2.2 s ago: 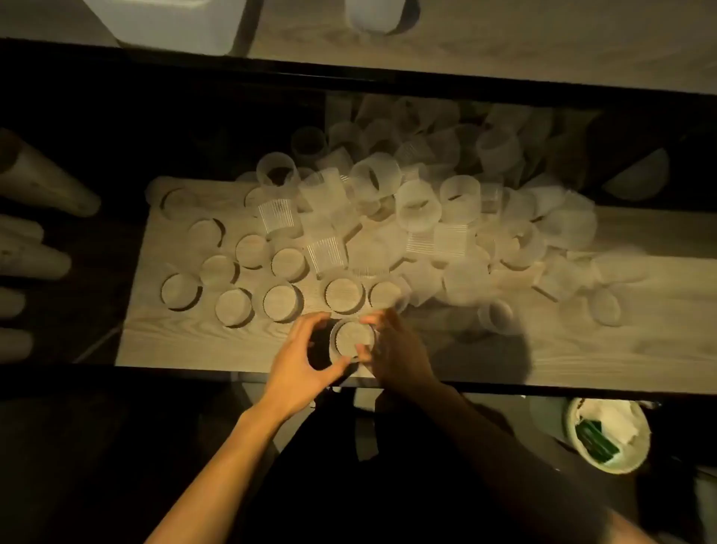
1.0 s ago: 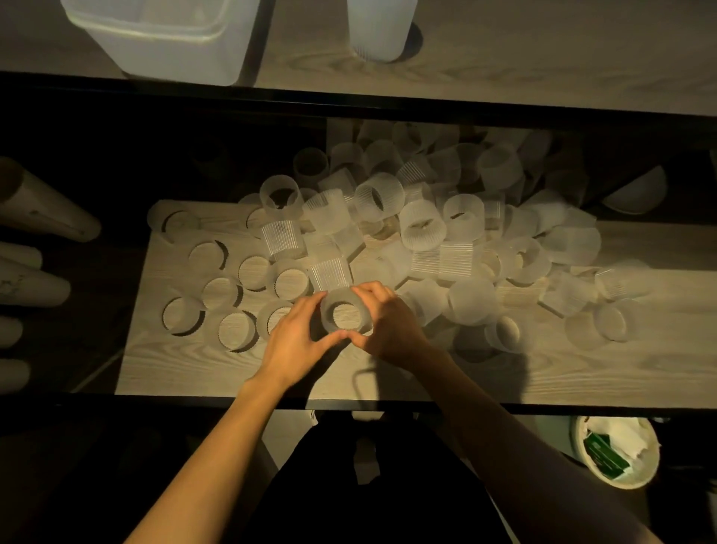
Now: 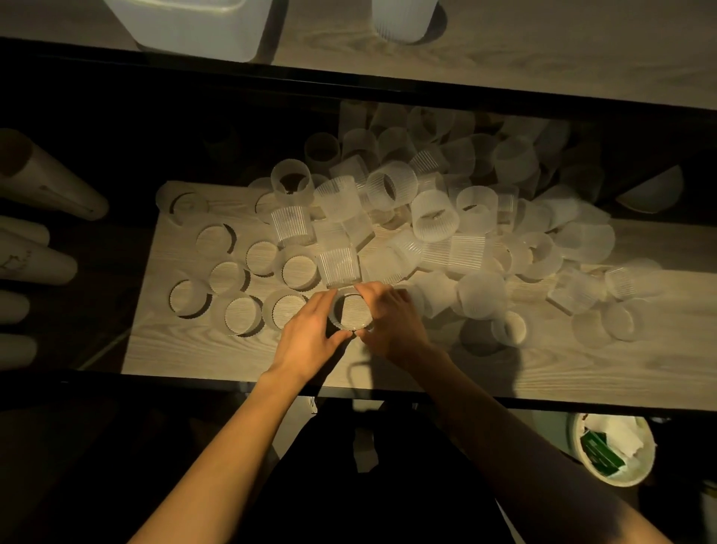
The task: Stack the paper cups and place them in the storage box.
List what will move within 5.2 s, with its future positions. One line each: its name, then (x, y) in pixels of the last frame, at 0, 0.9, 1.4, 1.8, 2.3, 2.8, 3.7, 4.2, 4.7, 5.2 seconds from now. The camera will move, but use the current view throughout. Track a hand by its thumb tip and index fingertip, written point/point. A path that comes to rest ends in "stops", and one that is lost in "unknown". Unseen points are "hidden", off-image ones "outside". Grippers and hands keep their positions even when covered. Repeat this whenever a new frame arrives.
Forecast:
translucent ribbed cup: (352, 311) (277, 312) (280, 310) (284, 318) (288, 319) (282, 292) (291, 268) (289, 271) (223, 295) (223, 315)
left hand: (351, 330)/(335, 286) (285, 329)/(256, 286) (285, 330)/(261, 289) (293, 337)/(269, 298) (291, 339)/(271, 296) (285, 313)/(258, 266) (295, 287)/(276, 246) (292, 290)/(271, 248) (233, 315)/(200, 271) (234, 335)/(201, 297)
right hand: (357, 329)/(360, 282) (287, 334)/(283, 278) (277, 331)/(285, 278) (271, 328)/(293, 295) (274, 329)/(294, 291) (286, 311)/(288, 259) (278, 284)/(302, 244) (287, 288)/(297, 245) (234, 316)/(223, 259) (236, 337)/(223, 283)

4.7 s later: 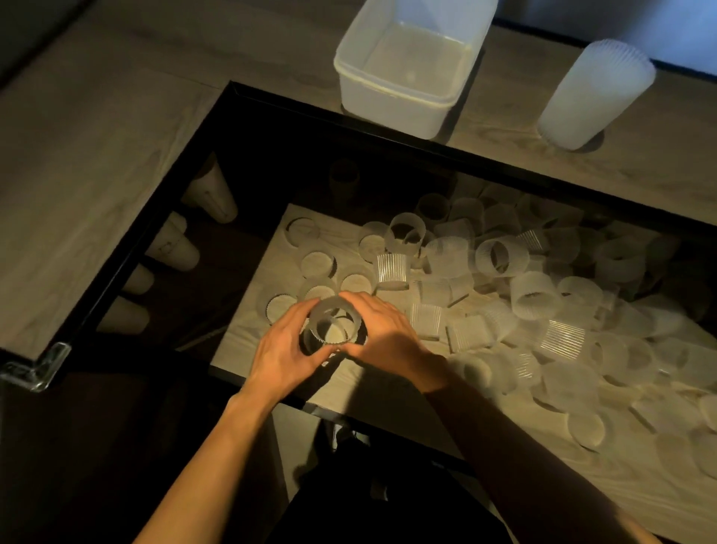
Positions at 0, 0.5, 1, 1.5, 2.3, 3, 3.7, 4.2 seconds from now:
translucent ribbed cup: (334, 322) (325, 340) (326, 342) (281, 296) (275, 307) (282, 282) (540, 185) outside
left hand: (341, 344)/(320, 296) (334, 361)/(310, 318) (329, 361)/(310, 318) (291, 319)/(261, 274) (285, 329)/(256, 287) (289, 308)/(260, 257) (534, 231)/(526, 128) outside
right hand: (336, 343)/(340, 289) (329, 362)/(329, 309) (330, 362)/(328, 311) (288, 316)/(283, 260) (290, 326)/(274, 275) (285, 307)/(279, 246) (520, 232)/(570, 130) outside

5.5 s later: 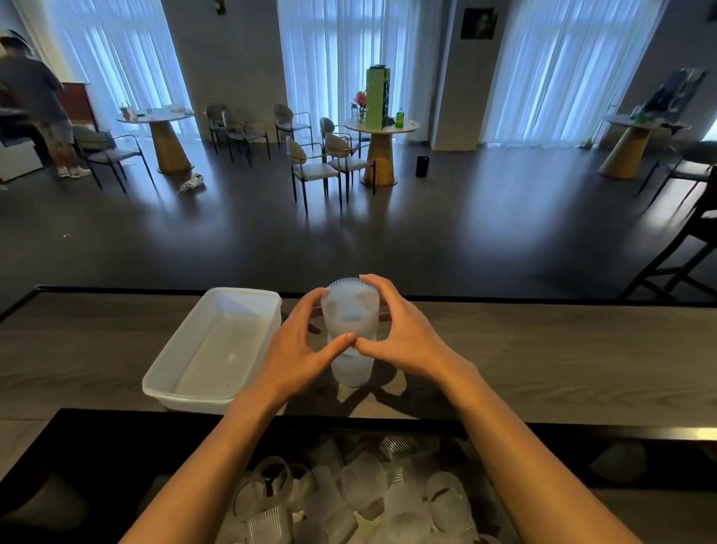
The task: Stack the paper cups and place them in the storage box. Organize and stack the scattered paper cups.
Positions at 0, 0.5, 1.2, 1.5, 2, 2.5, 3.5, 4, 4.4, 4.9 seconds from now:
translucent ribbed cup: (351, 314) (352, 327) (337, 320) (270, 276) (208, 276) (214, 282) (212, 277) (212, 277) (212, 277) hidden
tall stack of translucent cups: (353, 365) (353, 364) (342, 345) (279, 300) (220, 294) (224, 300) (224, 312) stops
left hand: (355, 334)/(330, 288) (358, 348)/(339, 305) (348, 357)/(316, 296) (280, 313)/(240, 252) (213, 300)/(190, 259) (219, 306)/(190, 267) (205, 346)/(190, 319) (276, 483)/(270, 448) outside/(332, 535) outside
right hand: (348, 340)/(360, 274) (348, 357)/(362, 297) (326, 370)/(350, 283) (262, 324)/(277, 236) (198, 315)/(214, 250) (207, 316)/(227, 251) (231, 333)/(233, 326) (304, 448)/(304, 435) outside/(358, 541) outside

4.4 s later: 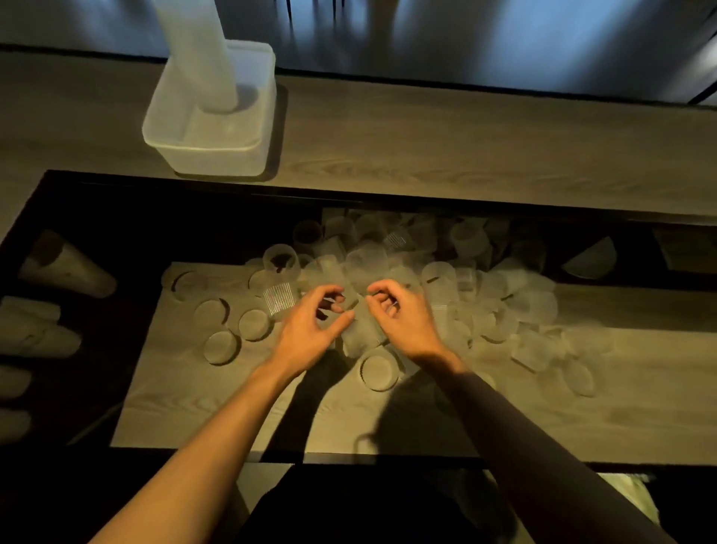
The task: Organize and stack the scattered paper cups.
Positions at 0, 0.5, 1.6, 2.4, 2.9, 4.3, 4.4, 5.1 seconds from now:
translucent ribbed cup: (379, 369) (380, 372) (358, 376) (298, 378) (206, 345) (213, 352) (214, 352) (183, 311)
left hand: (352, 312)/(344, 288) (387, 386)/(372, 352) (352, 398)/(338, 355) (305, 395)/(285, 355) (214, 361)/(187, 330) (216, 367)/(198, 335) (217, 368)/(199, 335) (186, 322)/(157, 294)
right hand: (368, 300)/(367, 293) (387, 388)/(385, 363) (363, 402)/(358, 364) (298, 397)/(294, 348) (212, 358)/(204, 308) (218, 368)/(205, 328) (219, 369)/(207, 329) (193, 326)/(173, 277)

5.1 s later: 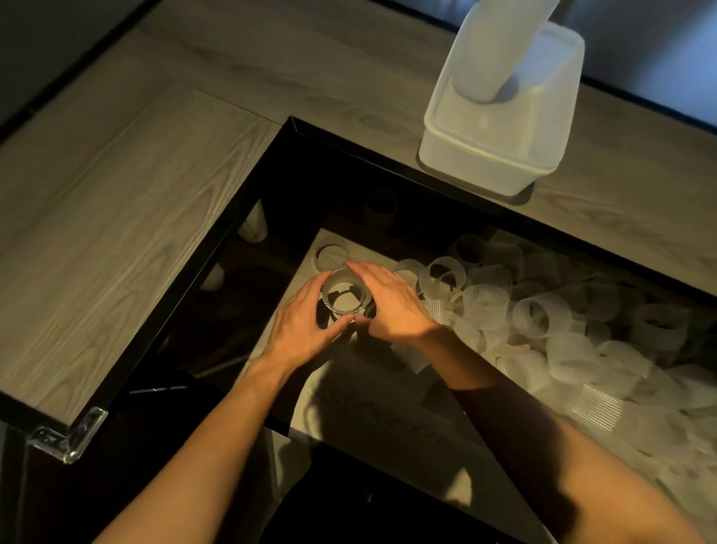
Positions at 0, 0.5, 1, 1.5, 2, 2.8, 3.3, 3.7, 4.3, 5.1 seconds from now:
translucent ribbed cup: (345, 293) (346, 284) (347, 296) (391, 297) (391, 313) (369, 294) (334, 241) (341, 273) (352, 302) (346, 307)
left hand: (358, 314)/(330, 269) (358, 298)/(333, 262) (356, 317)/(338, 273) (389, 320)/(377, 268) (398, 333)/(380, 289) (373, 320)/(356, 270) (346, 263)/(318, 218) (349, 297)/(335, 253) (359, 324)/(349, 279) (322, 289)/(305, 262)
right hand: (354, 315)/(351, 256) (351, 306)/(349, 256) (355, 316)/(347, 266) (391, 317)/(396, 264) (391, 329)/(394, 288) (374, 316)/(369, 265) (341, 268)/(334, 210) (354, 293)/(341, 249) (360, 323)/(351, 284) (331, 254)/(329, 256)

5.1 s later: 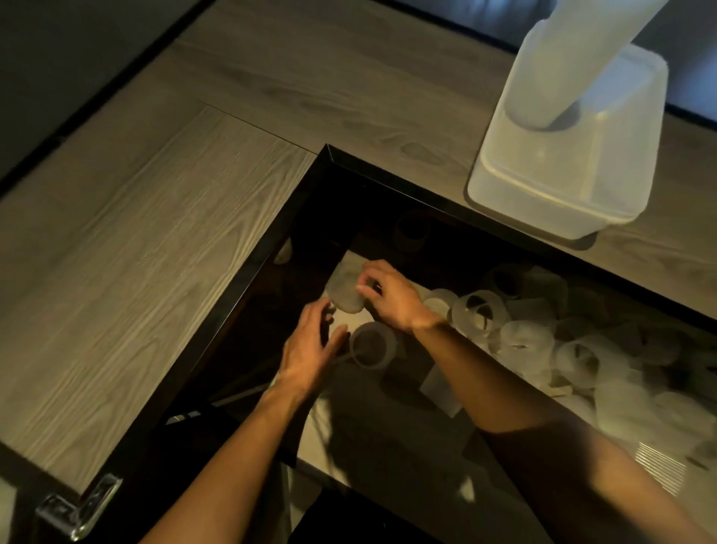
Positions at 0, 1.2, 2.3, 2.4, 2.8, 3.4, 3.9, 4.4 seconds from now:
translucent ribbed cup: (372, 345) (374, 357) (355, 296) (356, 298) (362, 320) (388, 369) stops
translucent ribbed cup: (348, 287) (358, 316) (358, 316) (358, 316) (365, 330) hidden hidden hidden
translucent ribbed cup: hidden hidden hidden hidden hidden (463, 400) (460, 406) (470, 442)
left hand: (347, 326)/(329, 294) (355, 382)/(353, 328) (364, 325)/(338, 276) (367, 329)/(340, 280) (375, 351)/(345, 296) (392, 401)/(370, 346) (402, 416)/(400, 419) (451, 460)/(476, 423)
right hand: (357, 287)/(355, 288) (373, 379)/(371, 323) (352, 320)/(360, 263) (354, 323)/(361, 266) (363, 343)/(370, 288) (382, 399)/(405, 338) (455, 403)/(467, 385) (459, 450)/(459, 452)

